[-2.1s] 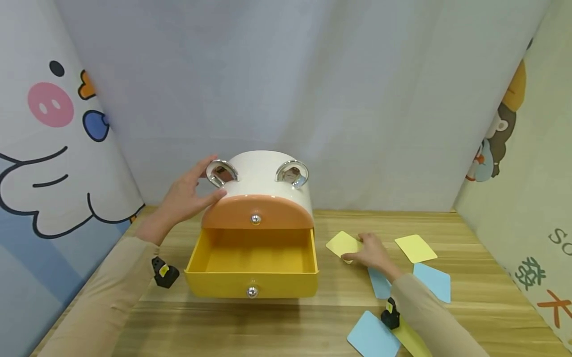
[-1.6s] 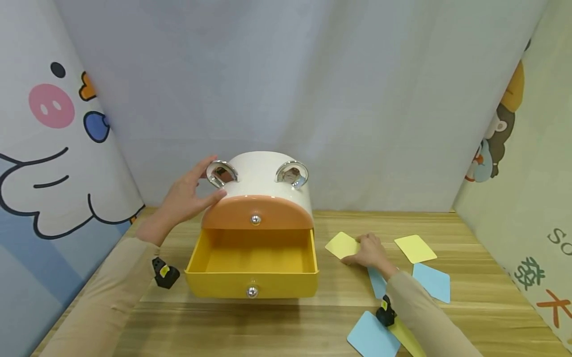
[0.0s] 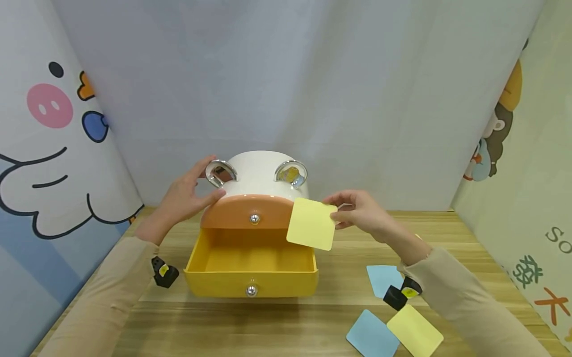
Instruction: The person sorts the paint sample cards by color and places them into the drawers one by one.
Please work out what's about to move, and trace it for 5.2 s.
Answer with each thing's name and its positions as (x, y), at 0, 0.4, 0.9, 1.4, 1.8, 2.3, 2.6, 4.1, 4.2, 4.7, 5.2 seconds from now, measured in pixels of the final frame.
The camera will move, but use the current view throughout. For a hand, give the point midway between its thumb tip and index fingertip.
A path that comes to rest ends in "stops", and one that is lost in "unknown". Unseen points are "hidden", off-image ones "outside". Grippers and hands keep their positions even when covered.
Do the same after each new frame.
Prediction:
yellow paint sample card: (312, 224) (290, 240) (287, 256) (285, 264) stops
yellow paint sample card: (415, 331) (415, 331) (415, 331) (415, 331) (415, 331) (415, 331) (415, 331) hidden (416, 323) (388, 282) (333, 245)
right hand: (321, 209) (301, 222) (295, 237) (298, 235) (332, 236) (379, 272) (404, 302) unknown

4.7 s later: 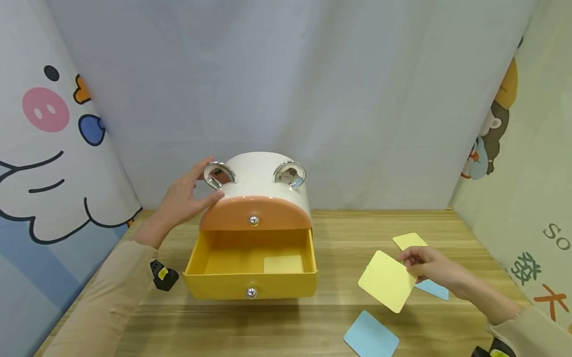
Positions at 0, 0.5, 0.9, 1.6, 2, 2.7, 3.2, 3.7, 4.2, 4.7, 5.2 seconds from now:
yellow paint sample card: (388, 282) (332, 245) (291, 228) (260, 255) (257, 262) stops
yellow paint sample card: (411, 242) (411, 242) (411, 242) (411, 242) (411, 242) (411, 242) (411, 242) (411, 242) (413, 245) (411, 243) (401, 216)
right hand: (389, 260) (340, 227) (304, 211) (271, 239) (266, 247) (291, 229) (369, 216) (402, 234) (406, 251) (404, 249) (395, 219)

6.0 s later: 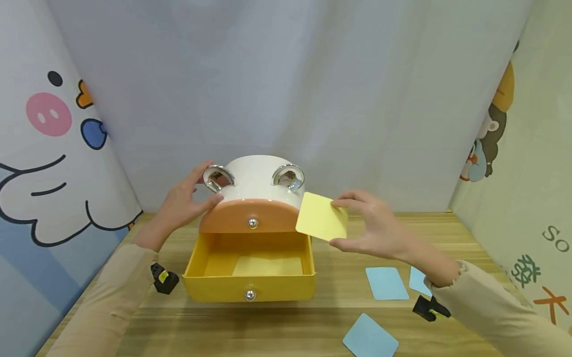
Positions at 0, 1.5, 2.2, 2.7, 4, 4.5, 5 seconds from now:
yellow paint sample card: (322, 217) (230, 265) (225, 268) (225, 268) (226, 264) hidden hidden
yellow drawer with silver knob: (250, 276) (250, 276) (250, 276) (250, 276) (251, 270) (253, 256) (255, 249)
right hand: (325, 222) (242, 257) (249, 258) (252, 289) (250, 285) (253, 267) (255, 253)

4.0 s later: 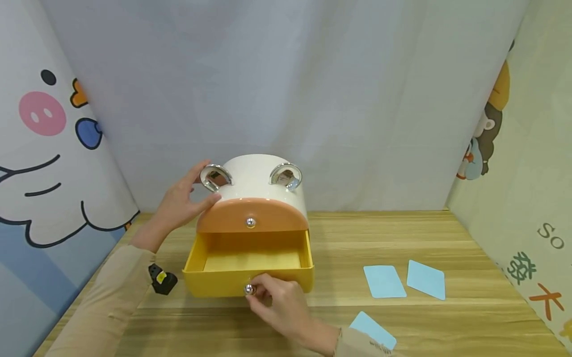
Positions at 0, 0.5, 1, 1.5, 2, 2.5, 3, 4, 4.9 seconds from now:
yellow drawer with silver knob: (249, 270) (251, 256) (253, 249) (253, 245) stops
right hand: (248, 285) (251, 266) (253, 252) (253, 246) (257, 256) (255, 267) (256, 270) (256, 263) (256, 262)

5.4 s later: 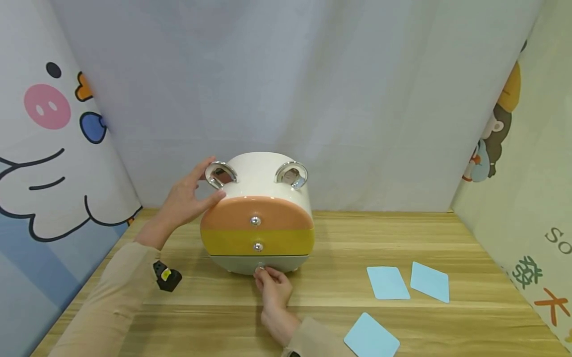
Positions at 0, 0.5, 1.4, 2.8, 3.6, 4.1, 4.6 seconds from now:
gray-green drawer with silver knob: (259, 265) (259, 266) (258, 275) (257, 285) stops
right hand: (259, 263) (260, 265) (257, 282) (257, 297) (297, 311) (349, 310) (366, 330)

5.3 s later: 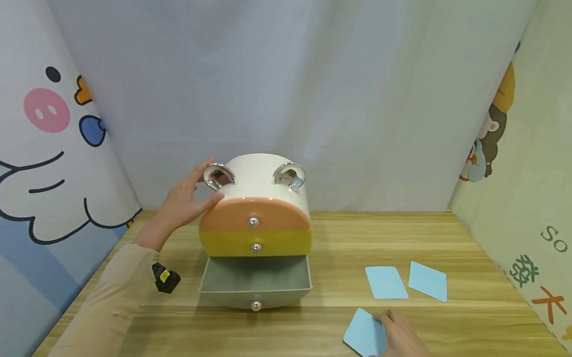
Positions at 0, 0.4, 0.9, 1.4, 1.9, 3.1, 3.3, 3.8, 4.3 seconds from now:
light blue paint sample card: (366, 333) (357, 314) (323, 287) (292, 276) (282, 274) (263, 279) stops
right hand: (359, 327) (350, 308) (320, 282) (293, 274) (284, 274) (345, 263) (362, 267) (377, 274) (374, 276)

